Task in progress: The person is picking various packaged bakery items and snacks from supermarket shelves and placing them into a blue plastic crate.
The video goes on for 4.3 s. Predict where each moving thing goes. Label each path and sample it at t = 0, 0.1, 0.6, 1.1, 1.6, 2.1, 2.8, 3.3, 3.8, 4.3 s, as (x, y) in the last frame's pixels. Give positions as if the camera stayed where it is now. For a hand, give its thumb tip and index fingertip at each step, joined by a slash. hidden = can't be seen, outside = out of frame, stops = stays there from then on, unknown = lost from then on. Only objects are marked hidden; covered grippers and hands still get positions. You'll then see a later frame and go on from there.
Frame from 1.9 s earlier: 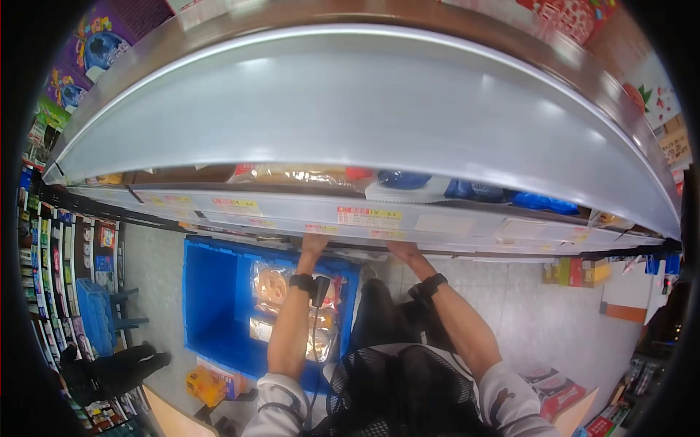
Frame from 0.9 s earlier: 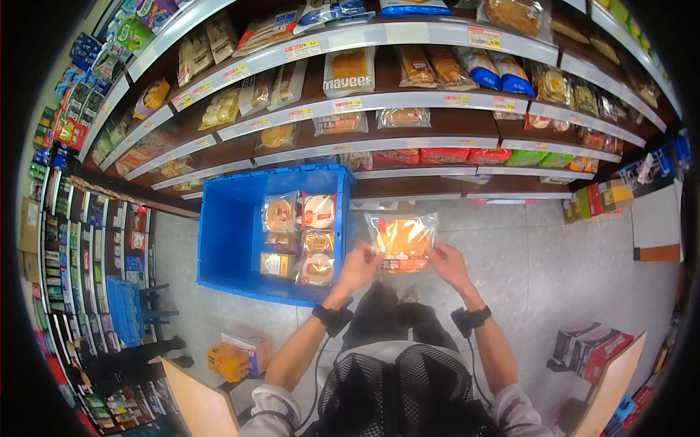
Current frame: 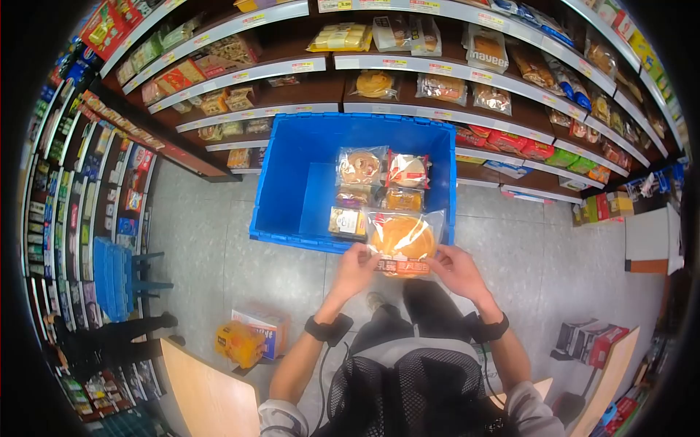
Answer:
round golden bread in clear wrapper with red label: (404, 243) (398, 233) (365, 201) (355, 201) stops
left hand: (377, 254)/(369, 253) (371, 246)/(365, 246) (341, 218)/(337, 214) (336, 210)/(334, 208) (332, 215)/(334, 209) (327, 205)/(324, 200) (326, 196)/(330, 191) (325, 217)/(330, 209) (334, 261)/(338, 252) (368, 246)/(374, 237)
right hand: (431, 259)/(435, 252) (425, 251)/(429, 246) (385, 217)/(395, 219) (366, 208)/(374, 208) (361, 206)/(369, 209) (374, 196)/(386, 198) (385, 202)/(390, 201) (375, 218)/(380, 214) (384, 265)/(385, 258) (412, 268)/(414, 262)

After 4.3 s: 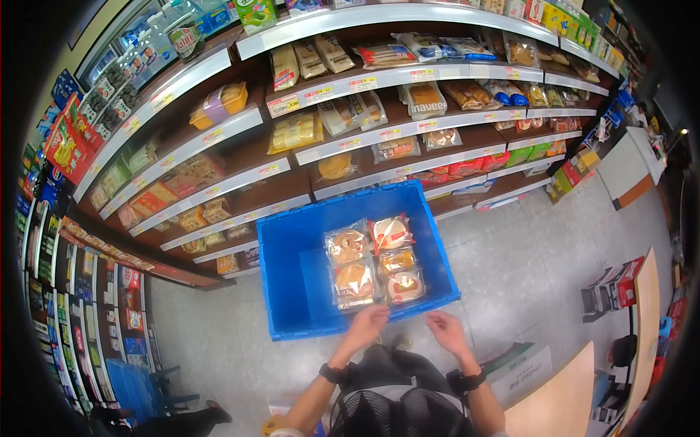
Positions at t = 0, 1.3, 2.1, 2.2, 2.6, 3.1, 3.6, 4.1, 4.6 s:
long cheese bread in white and clear wrapper: (369, 110) (369, 110) (369, 110) (369, 110) (369, 110) (369, 110) (369, 110) (373, 122) (380, 120)
left hand: (384, 316)/(386, 306) (441, 282)/(439, 275) (474, 256)/(471, 249) (485, 255)/(481, 248) (505, 242)/(499, 235) (438, 163)/(434, 161) (371, 118)/(359, 113) (372, 126)/(363, 122) (368, 117)/(367, 123)
right hand: (428, 319)/(428, 312) (481, 272)/(477, 268) (506, 237)/(501, 235) (516, 232)/(510, 230) (524, 228)/(519, 226) (503, 184)/(498, 183) (432, 138)/(427, 138) (389, 116)/(389, 119) (390, 107)/(390, 110)

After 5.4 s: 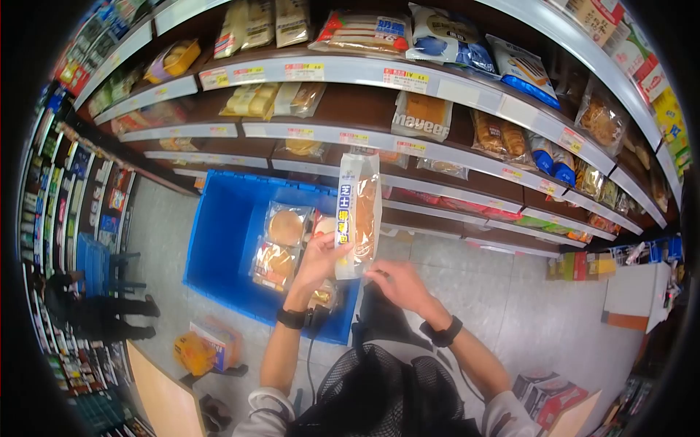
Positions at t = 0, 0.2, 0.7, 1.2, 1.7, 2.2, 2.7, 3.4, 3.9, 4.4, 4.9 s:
long cheese bread in white and clear wrapper: (358, 213) (363, 268) (349, 313) (306, 279) (331, 246) (346, 245) stops
long ridged brown bread in clear wrapper: (515, 143) (515, 143) (515, 143) (515, 143) (515, 143) (515, 143) (515, 143) (515, 143) (515, 143) (515, 143) (517, 162)
left hand: (350, 244)/(353, 234) (353, 302)/(356, 292) unknown
right hand: (370, 274)/(374, 271) (375, 320)/(377, 312) (351, 344)/(357, 329) (299, 305)/(310, 297) (317, 267)/(334, 256) (332, 276)/(333, 277) (328, 284)/(330, 278) (360, 292)/(357, 286) (446, 294)/(443, 286) (516, 222)/(510, 218) (531, 162)/(522, 167)

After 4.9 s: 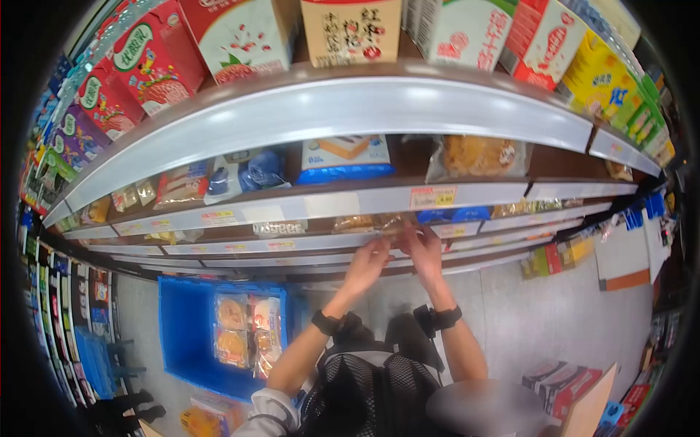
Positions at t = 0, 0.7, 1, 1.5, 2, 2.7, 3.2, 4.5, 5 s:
long ridged brown bread in clear wrapper: (394, 226) (400, 229) (399, 245) (397, 292) (370, 370) (261, 380) (242, 347) (260, 322) (259, 325)
left hand: (387, 241)/(389, 240) (387, 231)/(398, 229) (398, 254)/(401, 246) (396, 335)/(389, 299) (365, 414)/(357, 383) (268, 417)/(261, 394) (237, 377)/(238, 360) (261, 347)/(256, 330) (245, 356)/(247, 345)
right hand: (409, 221)/(406, 226) (415, 236)/(414, 241) (411, 277)/(410, 275) (417, 331)/(419, 313) (367, 407)/(377, 385) (270, 414)/(275, 394) (239, 371)/(251, 355) (257, 361)/(262, 346) (248, 366)/(256, 352)

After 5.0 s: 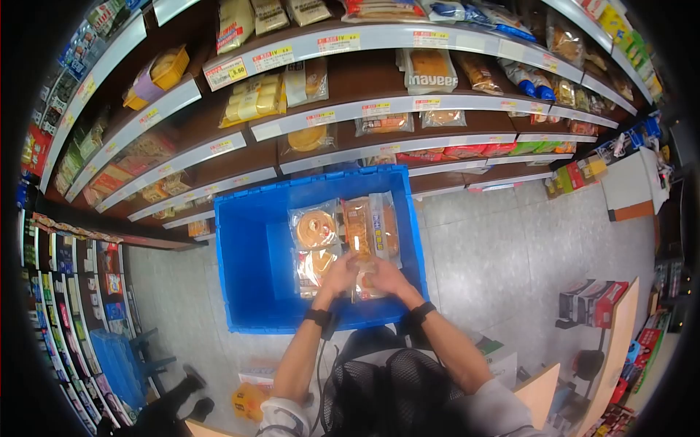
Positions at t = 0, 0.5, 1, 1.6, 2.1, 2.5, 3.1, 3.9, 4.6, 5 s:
white and blue croissant packet: (538, 83) (538, 83) (538, 83) (538, 83) (538, 83) (546, 96) (549, 96) (566, 124) (550, 238) (514, 273)
left hand: (356, 266)/(355, 252) (366, 287)/(366, 275) (436, 286)/(435, 274) (544, 235)/(538, 228) (558, 131)/(550, 122) (550, 104)/(541, 97) (553, 89)/(546, 96) (574, 129)/(564, 128) (554, 255)/(544, 242) (516, 295)/(504, 278)
right hand: (367, 274)/(370, 256) (370, 278)/(370, 268) (448, 275)/(442, 267) (540, 228)/(535, 222) (567, 132)/(562, 128) (561, 95)/(558, 95) (557, 90)/(556, 94) (581, 151)/(576, 146) (551, 250)/(544, 245) (517, 286)/(509, 277)

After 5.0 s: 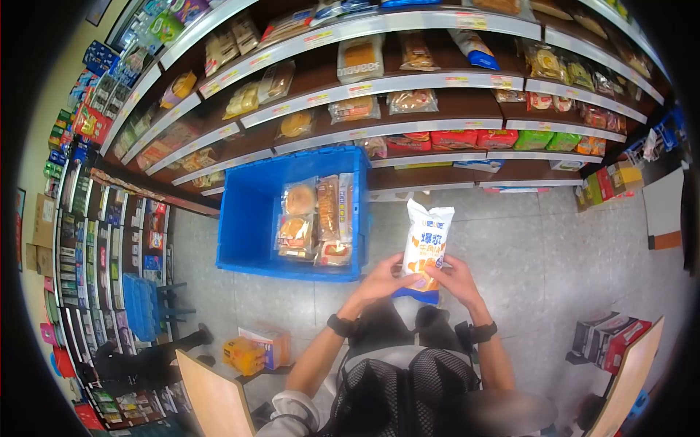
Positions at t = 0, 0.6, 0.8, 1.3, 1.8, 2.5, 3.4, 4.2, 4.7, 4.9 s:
white and blue croissant packet: (424, 251) (285, 237) (284, 228) (297, 204) (307, 199) stops
left hand: (419, 275)/(416, 256) (276, 259)/(280, 242) (277, 251)/(282, 234) (292, 217)/(297, 212) (301, 212)/(304, 202) (293, 215)/(294, 206) (276, 236)/(281, 226) (410, 252)/(414, 241) (480, 184)/(481, 178) (513, 149)/(513, 144)
right hand: (428, 268)/(429, 259) (285, 254)/(293, 246) (277, 244)/(287, 237) (294, 214)/(304, 212) (305, 215)/(316, 211) (304, 220)/(317, 212) (308, 232)/(317, 222) (458, 261)/(460, 252) (524, 203)/(524, 198) (550, 164)/(549, 161)

